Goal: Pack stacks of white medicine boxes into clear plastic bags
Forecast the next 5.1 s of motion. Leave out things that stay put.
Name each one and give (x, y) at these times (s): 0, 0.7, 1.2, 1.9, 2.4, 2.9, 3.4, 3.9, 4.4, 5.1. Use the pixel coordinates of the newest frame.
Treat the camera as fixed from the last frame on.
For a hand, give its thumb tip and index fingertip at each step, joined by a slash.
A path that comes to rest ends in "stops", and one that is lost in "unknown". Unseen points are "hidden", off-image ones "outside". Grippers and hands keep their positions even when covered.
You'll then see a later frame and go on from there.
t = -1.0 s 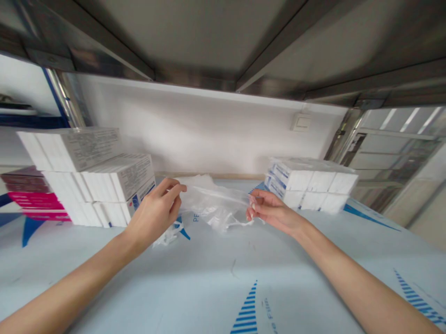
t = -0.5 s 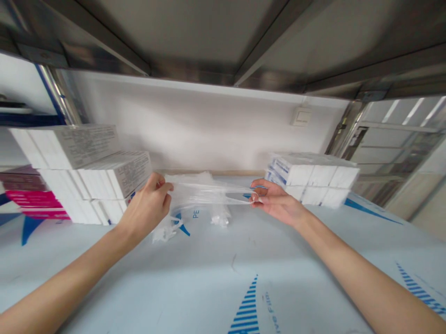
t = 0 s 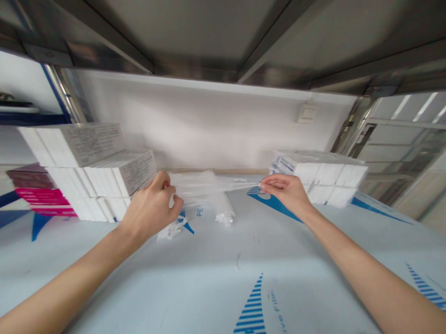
clear plastic bag: (213, 188) (200, 193) (203, 195) (204, 197) (203, 198) (194, 195) (189, 199) (189, 197) (187, 198) (185, 201)
left hand: (177, 193)/(172, 198) (207, 210)/(211, 207) (210, 210)/(210, 212) (208, 213)/(206, 218) (208, 214)/(207, 217) (214, 217)/(217, 212) (219, 222)/(223, 219) (216, 221)/(223, 216) (218, 223)/(224, 218) (219, 223)/(222, 225)
right hand: (259, 186)/(262, 184) (236, 206)/(239, 202) (242, 208)/(238, 190) (248, 204)/(245, 207) (238, 204)/(241, 201) (238, 203)/(242, 201) (240, 215)/(229, 212) (242, 199)/(233, 207) (242, 200)/(224, 214) (231, 213)/(242, 214)

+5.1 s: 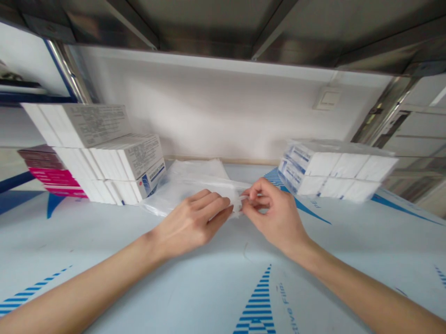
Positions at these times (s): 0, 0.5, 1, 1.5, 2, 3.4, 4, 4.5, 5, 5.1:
clear plastic bag: (192, 186) (193, 182) (190, 185) (193, 181) (189, 181) (224, 201) (195, 187) (196, 133) (194, 174) (195, 176)
left hand: (228, 211)/(230, 213) (219, 205)/(225, 202) (233, 205)/(236, 207) (235, 200)/(237, 202) (229, 198)/(235, 175) (183, 175)/(194, 179) (191, 160)/(195, 143) (178, 136)/(180, 129) (173, 164)/(182, 153) (172, 168)/(183, 158)
right hand: (240, 201)/(252, 203) (250, 195)/(251, 192) (246, 194)/(252, 191) (246, 199)/(260, 195) (250, 192)/(260, 187) (299, 230)/(274, 219) (225, 161)/(231, 150) (214, 145)/(227, 129) (211, 179)/(206, 171) (214, 182)/(209, 173)

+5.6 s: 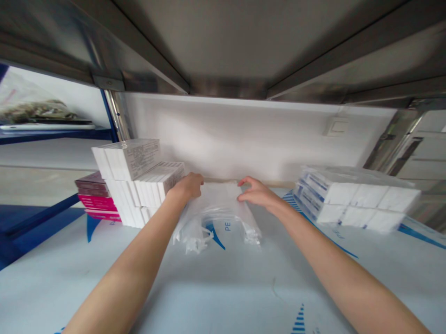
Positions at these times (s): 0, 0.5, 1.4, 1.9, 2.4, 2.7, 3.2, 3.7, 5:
clear plastic bag: (220, 202) (224, 203) (221, 204) (229, 207) (249, 206) (251, 203) stops
pile of clear plastic bags: (218, 210) (218, 210) (220, 207) (229, 210) (251, 209) (259, 207) stops
left hand: (199, 193)/(203, 186) (203, 197)/(208, 188) (219, 200)/(210, 189) (226, 203)/(215, 193) (242, 201)/(231, 190) (255, 230)/(251, 210) (244, 222)/(251, 209) (241, 220)/(242, 227) (317, 207)/(312, 200)
right hand: (240, 200)/(238, 188) (249, 198)/(244, 188) (222, 203)/(224, 192) (232, 203)/(235, 193) (257, 207)/(254, 195) (269, 224)/(260, 205) (275, 220)/(267, 201) (275, 216)/(266, 207) (326, 191)/(330, 175)

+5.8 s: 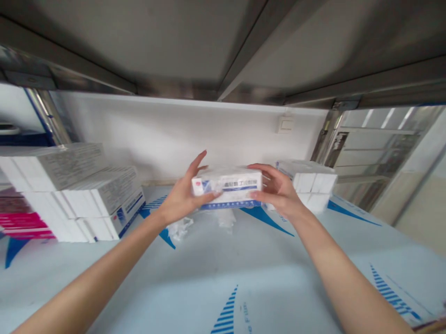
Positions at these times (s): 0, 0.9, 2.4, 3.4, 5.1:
clear plastic bag: (227, 186) (197, 269) (197, 283) (200, 284) (186, 263)
stack of white and blue medicine boxes: (227, 188) (197, 271) (200, 262) (203, 263) (131, 160)
left hand: (220, 195)/(207, 154) (181, 303)/(186, 266) (167, 284)/(182, 249) (174, 288)/(180, 237) (30, 184)/(8, 149)
right hand: (251, 197)/(250, 168) (204, 274)/(189, 240) (231, 288)/(216, 259) (227, 297)/(198, 244) (106, 131)/(127, 128)

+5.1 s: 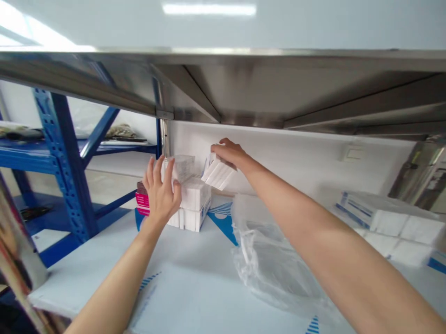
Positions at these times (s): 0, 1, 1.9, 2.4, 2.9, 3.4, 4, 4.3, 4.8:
clear plastic bag: (279, 272) (279, 272) (302, 280) (317, 274) (312, 264) (308, 262) (305, 263) (301, 256) (275, 243)
stack of white and blue medicine boxes: (219, 172) (189, 171) (201, 174) stops
left hand: (177, 180)/(175, 159) (186, 187)/(180, 164) (262, 231)/(266, 234) (272, 270)/(269, 265) (264, 247)/(259, 251) (261, 235)/(255, 241) (265, 258)/(264, 238) (262, 234)/(261, 238) (240, 210)/(234, 203)
right hand: (213, 150)/(219, 148) (190, 153)/(198, 156) (281, 238)/(283, 234) (302, 221)/(306, 220) (316, 219)/(320, 216) (327, 220)/(325, 215) (319, 215)/(321, 212) (317, 210)/(324, 207) (307, 254)/(292, 248)

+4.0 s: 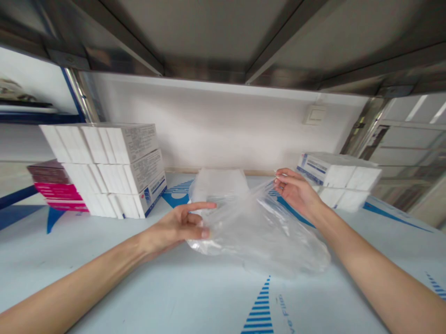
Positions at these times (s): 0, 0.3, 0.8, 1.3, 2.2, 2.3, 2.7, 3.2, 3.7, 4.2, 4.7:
clear plastic bag: (261, 229) (257, 223) (228, 215) (225, 207) (228, 201) (229, 203) (224, 206) (224, 198) (224, 188) (221, 197) (209, 211)
left hand: (212, 235)/(217, 212) (205, 209)/(208, 213) (185, 184)/(182, 177) (214, 240)/(224, 220) (192, 207)/(199, 203) (192, 206)/(200, 202) (197, 209)/(197, 212) (187, 200)/(193, 201) (182, 193)/(183, 191) (171, 190)/(173, 180) (170, 178)/(157, 199)
right hand: (277, 177)/(280, 174) (275, 172)/(283, 169) (256, 222)/(243, 217) (245, 202)/(227, 193) (255, 181)/(256, 196) (258, 189)/(257, 191) (247, 204)/(250, 210) (269, 185)/(273, 191) (269, 181)/(269, 178) (271, 210)/(257, 199) (269, 176)/(267, 170)

